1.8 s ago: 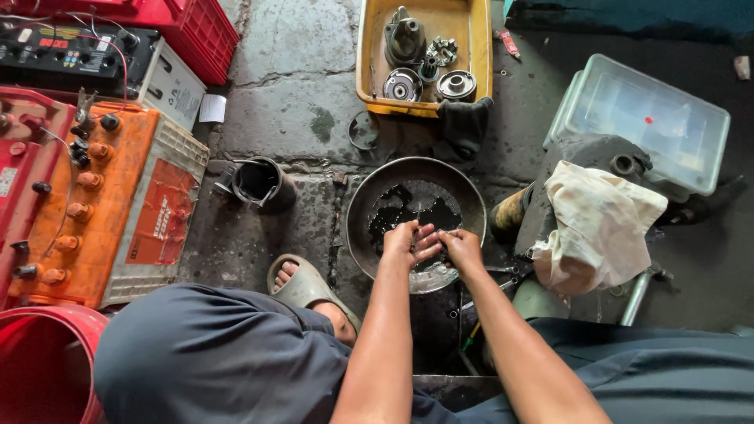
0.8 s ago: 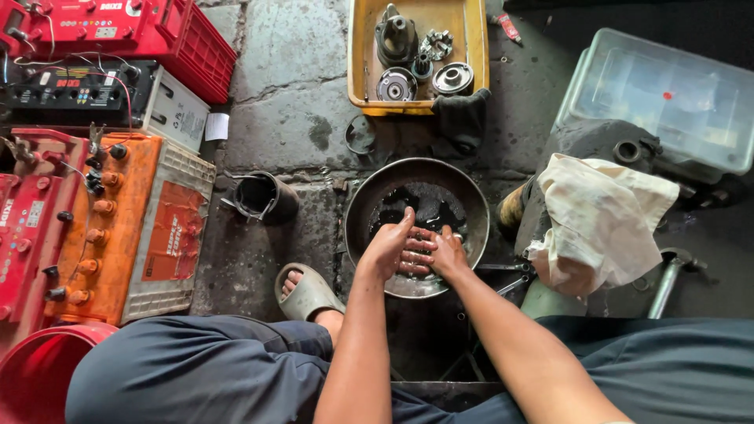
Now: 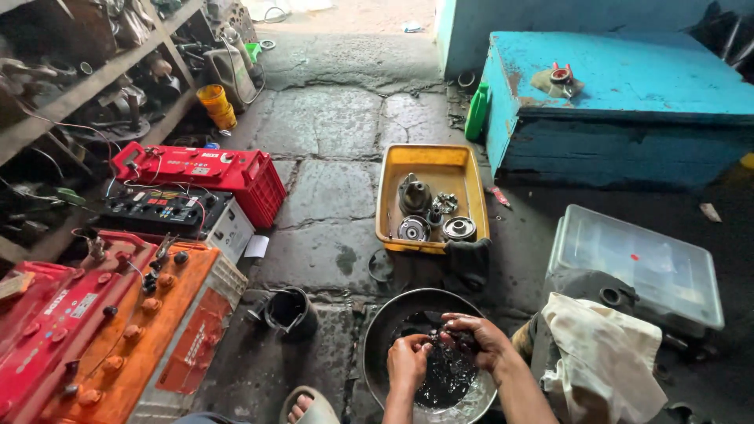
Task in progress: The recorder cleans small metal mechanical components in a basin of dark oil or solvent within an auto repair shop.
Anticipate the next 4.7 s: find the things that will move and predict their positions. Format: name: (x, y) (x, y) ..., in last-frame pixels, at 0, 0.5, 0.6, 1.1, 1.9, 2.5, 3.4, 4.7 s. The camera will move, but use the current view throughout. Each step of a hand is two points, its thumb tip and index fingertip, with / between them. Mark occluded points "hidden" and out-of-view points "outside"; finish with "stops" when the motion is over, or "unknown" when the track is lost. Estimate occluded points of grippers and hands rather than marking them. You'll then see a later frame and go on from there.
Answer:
long thin metal bolt: hidden (438, 349) (432, 336) (433, 329) (424, 319) (437, 317) (439, 313) (441, 312)
small dark scrubbing pad: (463, 339) (444, 333) (441, 325) (435, 314) hidden hidden hidden hidden
left hand: (430, 344)/(426, 337) (443, 349)/(439, 340) (442, 347)/(437, 337) (445, 333)/(435, 321) (442, 324)/(433, 314) (439, 322)/(433, 312) (439, 323)/(437, 312) (438, 323)/(439, 314)
right hand: (453, 323)/(447, 316) (435, 301)/(436, 318) (432, 294)/(436, 319) (421, 274)/(431, 302) (404, 308)/(430, 303) (444, 311)/(466, 296) (445, 306)/(463, 292) (453, 296)/(469, 294)

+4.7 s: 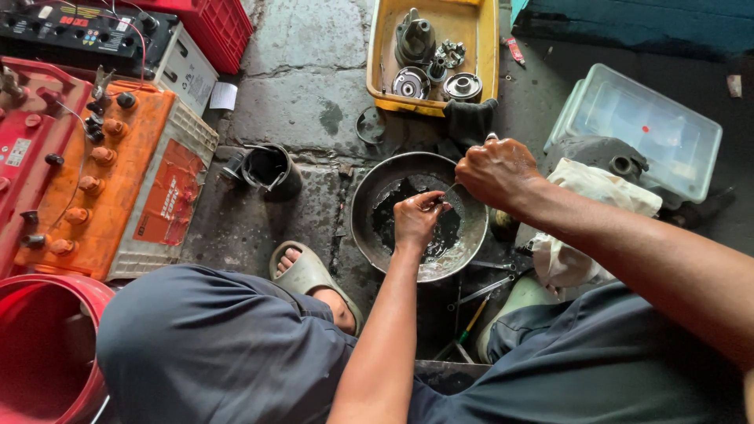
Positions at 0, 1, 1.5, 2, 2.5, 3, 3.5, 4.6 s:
long thin metal bolt: (449, 191) (448, 192) (450, 195) (449, 194) (447, 194) (456, 219) stops
left hand: (442, 203)/(445, 193) (444, 203)/(444, 194) (447, 205)/(449, 195) (445, 205)/(447, 194) (438, 202)/(436, 192) (414, 190)/(417, 189) stops
right hand: (466, 174)/(485, 173) (457, 188)/(478, 177) (459, 184)/(483, 172) (459, 187)/(479, 176) (459, 185)/(481, 174) (453, 186)/(474, 177) (448, 183)/(468, 176) (453, 184)/(470, 184)

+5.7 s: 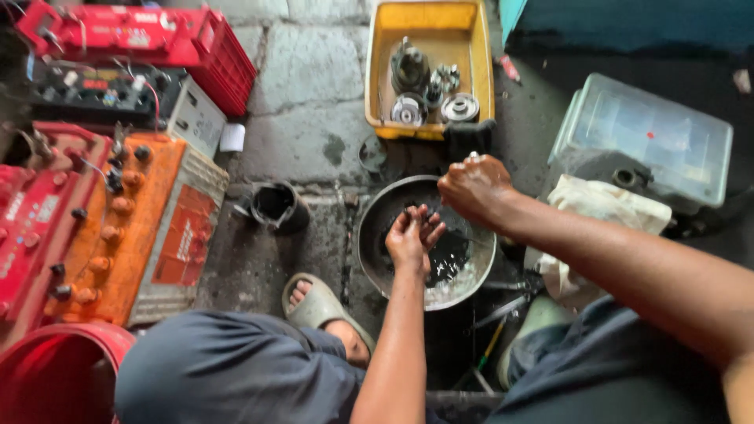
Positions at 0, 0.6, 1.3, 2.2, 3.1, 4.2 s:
long thin metal bolt: (459, 233) hidden hidden hidden hidden (414, 260)
small dark scrubbing pad: hidden hidden hidden (476, 226) (470, 219) (440, 280)
left hand: (415, 213)/(416, 210) (440, 229)/(439, 216) (440, 214)/(431, 198) (393, 213)/(432, 194) (452, 231)/(458, 235) (423, 279)/(420, 276)
right hand: (449, 199)/(462, 195) (462, 204)/(467, 205) (442, 232)/(439, 228) (458, 220)/(463, 215) (458, 213)/(458, 220) (426, 254)/(429, 261)

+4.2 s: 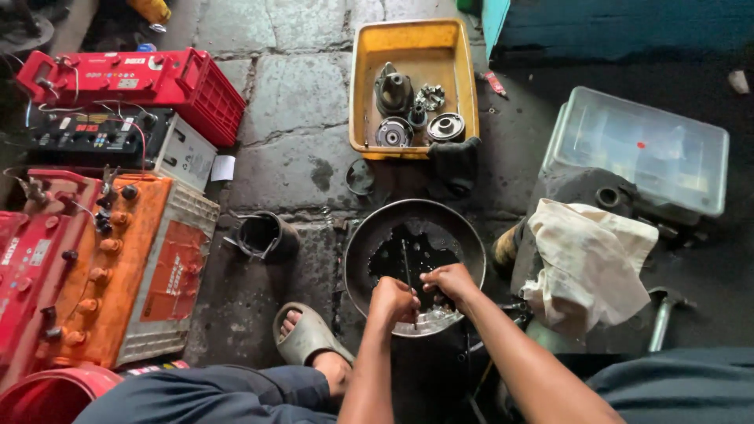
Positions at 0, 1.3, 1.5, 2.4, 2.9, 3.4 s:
long thin metal bolt: (408, 273) (332, 115) (338, 115) (361, 132) (352, 124) (352, 124)
small dark scrubbing pad: (437, 292) (410, 265) (408, 266) (403, 271) (407, 262) (411, 253)
left hand: (418, 294)/(415, 291) (363, 110)/(360, 111) (357, 97)/(356, 102) (367, 136)/(370, 136) (350, 162)/(349, 160) (358, 270)/(359, 271)
right hand: (421, 266)/(424, 273) (397, 252)/(396, 259) (397, 254)/(396, 261) (391, 259)/(392, 265) (391, 258)/(394, 264) (402, 268)/(408, 249)

